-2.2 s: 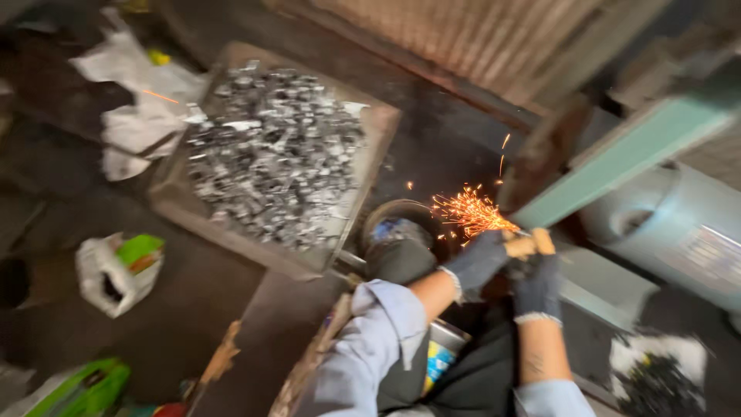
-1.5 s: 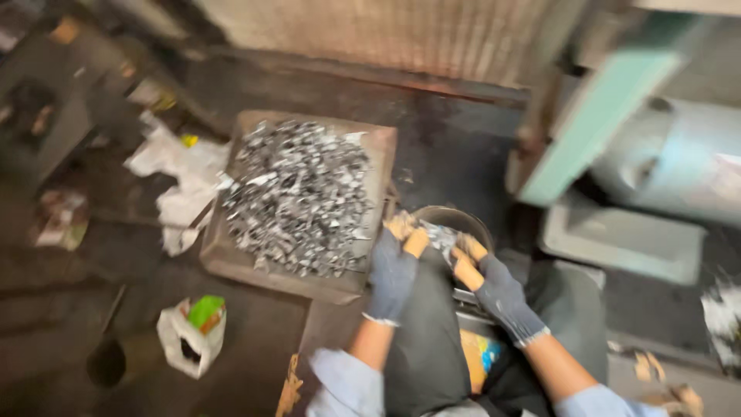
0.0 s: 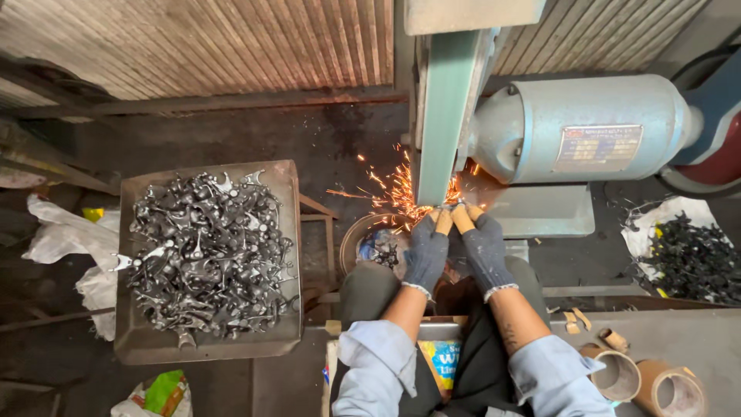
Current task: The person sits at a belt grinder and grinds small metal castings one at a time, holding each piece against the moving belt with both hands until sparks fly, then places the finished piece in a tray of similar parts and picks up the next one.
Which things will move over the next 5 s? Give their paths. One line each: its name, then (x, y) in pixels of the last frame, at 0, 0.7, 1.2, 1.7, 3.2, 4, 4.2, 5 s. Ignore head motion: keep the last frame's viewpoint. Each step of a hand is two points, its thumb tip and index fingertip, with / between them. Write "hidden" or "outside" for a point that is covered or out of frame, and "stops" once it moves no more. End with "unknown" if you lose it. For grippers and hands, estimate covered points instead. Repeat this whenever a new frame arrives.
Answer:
small metal casting: (448, 207) (426, 209) (428, 212) (427, 211) (442, 229) (444, 266) (443, 245) (428, 237)
left hand: (448, 215)/(454, 211) (426, 222)/(428, 209) (431, 225)/(427, 215) (425, 218)/(436, 208) (445, 242)/(447, 226) (458, 290)/(445, 253) (450, 269)/(447, 243) (445, 266)/(435, 229)
right hand: (458, 208)/(454, 207) (425, 207)/(421, 218) (441, 212)/(427, 208) (426, 210)/(430, 225) (436, 254)/(435, 219) (452, 264)/(430, 262) (449, 274)/(431, 241) (435, 242)/(423, 235)

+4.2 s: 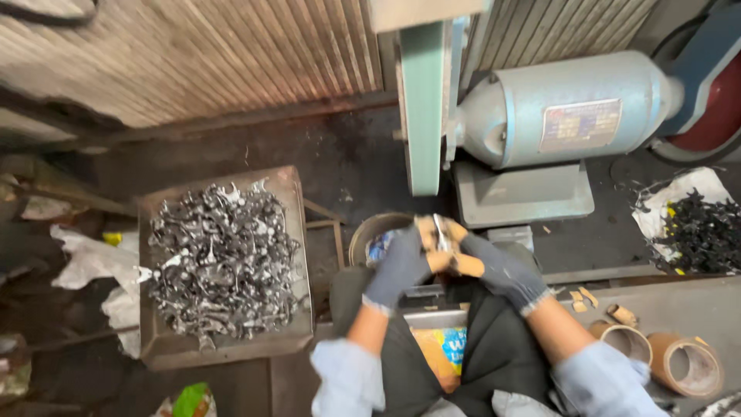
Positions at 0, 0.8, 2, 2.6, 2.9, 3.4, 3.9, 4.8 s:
small metal casting: hidden hidden hidden (349, 251) (426, 251) (419, 206) (437, 207) (416, 204)
left hand: (450, 256)/(446, 233) (447, 256)/(435, 221) (289, 261)/(293, 264) (361, 260)/(339, 249) (424, 258)/(413, 249) (424, 210)/(418, 212) (437, 210)/(437, 210) (420, 215)/(417, 211)
right hand: (449, 260)/(430, 231) (434, 232)/(423, 227) (442, 236)/(443, 221) (389, 282)/(397, 237) (426, 269)/(427, 237) (422, 195)/(404, 195) (446, 203)/(433, 203) (414, 203)/(410, 212)

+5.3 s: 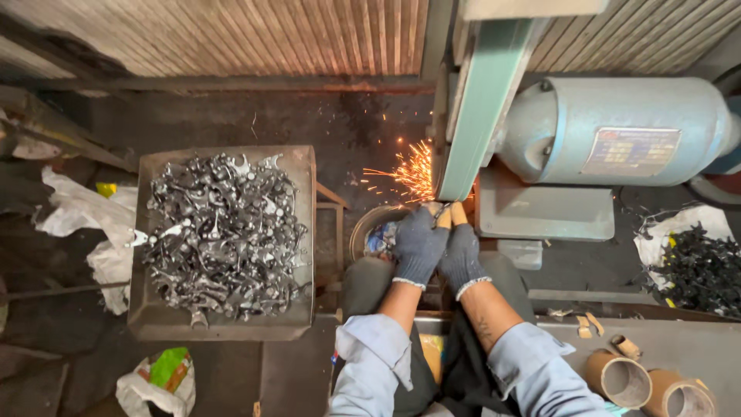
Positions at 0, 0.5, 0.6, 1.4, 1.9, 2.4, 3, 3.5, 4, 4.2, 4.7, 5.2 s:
small metal casting: (446, 206) (457, 205) (452, 204) (451, 208) (455, 231) (450, 218) (449, 260) (449, 213) (446, 227) (448, 211) (471, 204) (428, 253)
left hand: (445, 218)/(433, 214) (447, 211)/(467, 209) (442, 208)/(456, 204) (452, 208)/(449, 206) (456, 248)/(454, 222) (452, 214)/(462, 210) (464, 285)/(449, 242) (446, 208)/(459, 212) (459, 265)/(455, 229) (450, 243)/(453, 234) (471, 217)/(476, 230) (304, 242)/(306, 242)
right hand: (458, 193)/(442, 194) (442, 207)/(446, 216) (445, 206)/(443, 216) (458, 204)/(450, 212) (455, 244)/(454, 234) (435, 233)/(436, 209) (458, 260)/(437, 256) (436, 227)/(435, 208) (451, 238)/(438, 231) (445, 220)/(434, 215) (480, 192)/(469, 196) (455, 251)/(457, 230)

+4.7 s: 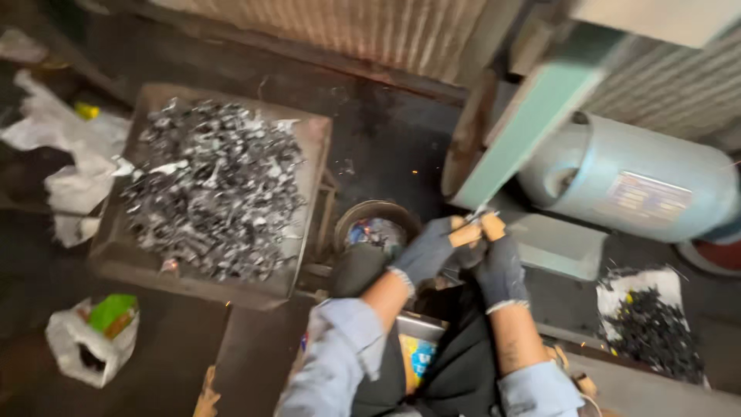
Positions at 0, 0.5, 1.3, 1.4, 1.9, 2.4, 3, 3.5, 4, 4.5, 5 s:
small metal casting: (476, 217) (422, 255) hidden hidden hidden hidden hidden hidden hidden hidden hidden
small metal casting: hidden hidden (419, 268) (421, 271) (439, 213) (455, 218) (455, 238) (452, 215) (446, 216) (458, 217) (440, 212)
left hand: (474, 230)/(474, 243) (301, 215)/(302, 216) (405, 285)/(407, 272) (405, 293)/(406, 284) (436, 224)/(429, 217) (451, 222)/(453, 223) (444, 260)/(440, 232) (440, 232)/(439, 220) (447, 232)/(441, 224) (448, 227)/(461, 234) (438, 210)/(438, 205)
right hand: (488, 208)/(476, 209) (451, 259)/(456, 239) (437, 261)/(423, 256) (430, 260)/(419, 268) (448, 205)/(435, 195) (465, 218)/(456, 214) (451, 248)/(471, 227) (445, 218)/(435, 220) (456, 209)/(441, 214) (450, 220)/(455, 218) (447, 212)/(436, 221)

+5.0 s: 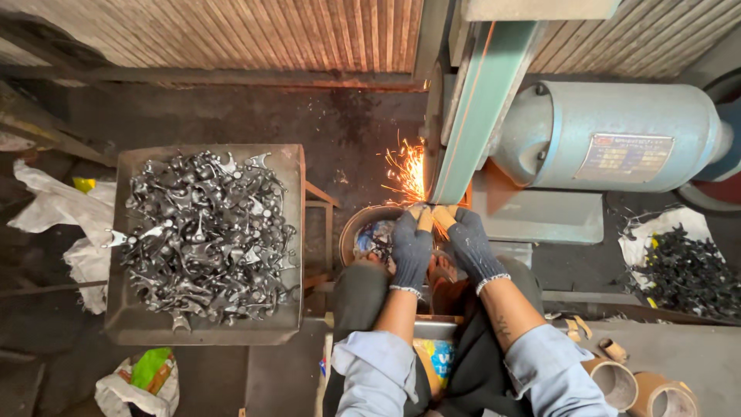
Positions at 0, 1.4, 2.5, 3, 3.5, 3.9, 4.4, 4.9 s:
small metal casting: (430, 207) (441, 218) (455, 288) (448, 269) (433, 210) (471, 216) (451, 293) (450, 279)
left hand: (427, 206)/(427, 201) (437, 211)/(448, 210) (469, 312)/(452, 277) (445, 281)/(449, 281) (429, 213)/(427, 211) (463, 228)/(464, 218) (453, 309)/(445, 300) (464, 313)/(460, 269)
right hand: (436, 206)/(428, 217) (430, 242)/(428, 213) (441, 311)/(465, 271) (466, 285)/(457, 258) (437, 206)/(429, 215) (479, 228)/(477, 211) (454, 316)/(468, 282) (446, 297)/(432, 299)

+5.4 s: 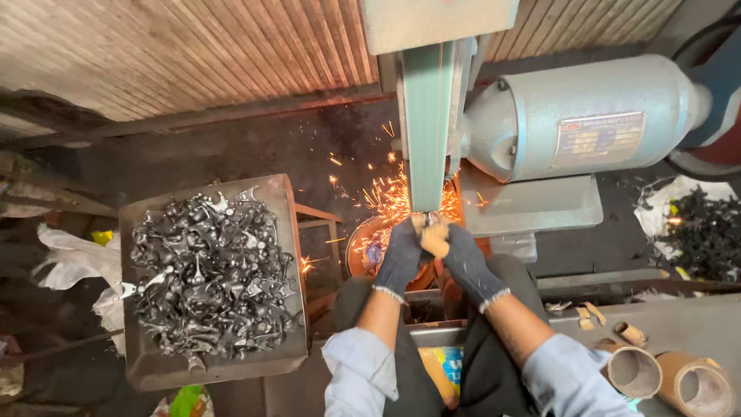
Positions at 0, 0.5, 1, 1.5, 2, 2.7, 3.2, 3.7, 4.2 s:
small metal casting: (427, 220) (435, 244) (427, 219) (453, 206) hidden hidden hidden hidden hidden
small metal casting: hidden hidden hidden hidden hidden (335, 253) (419, 252) (423, 221) (442, 210)
left hand: (432, 221)/(441, 223) (452, 279)/(439, 239) (434, 233)/(439, 236) (457, 225)/(452, 218) (277, 267)/(277, 265) (344, 265)/(335, 246) (422, 261)/(412, 261) (418, 229)/(424, 223) (438, 214)/(443, 209)
right hand: (418, 232)/(419, 227) (436, 254)/(422, 249) (424, 214)/(420, 226) (459, 198)/(450, 207) (398, 313)/(399, 282) (390, 287)/(384, 270) (433, 253)/(416, 255) (428, 222)/(425, 219) (445, 209)/(440, 209)

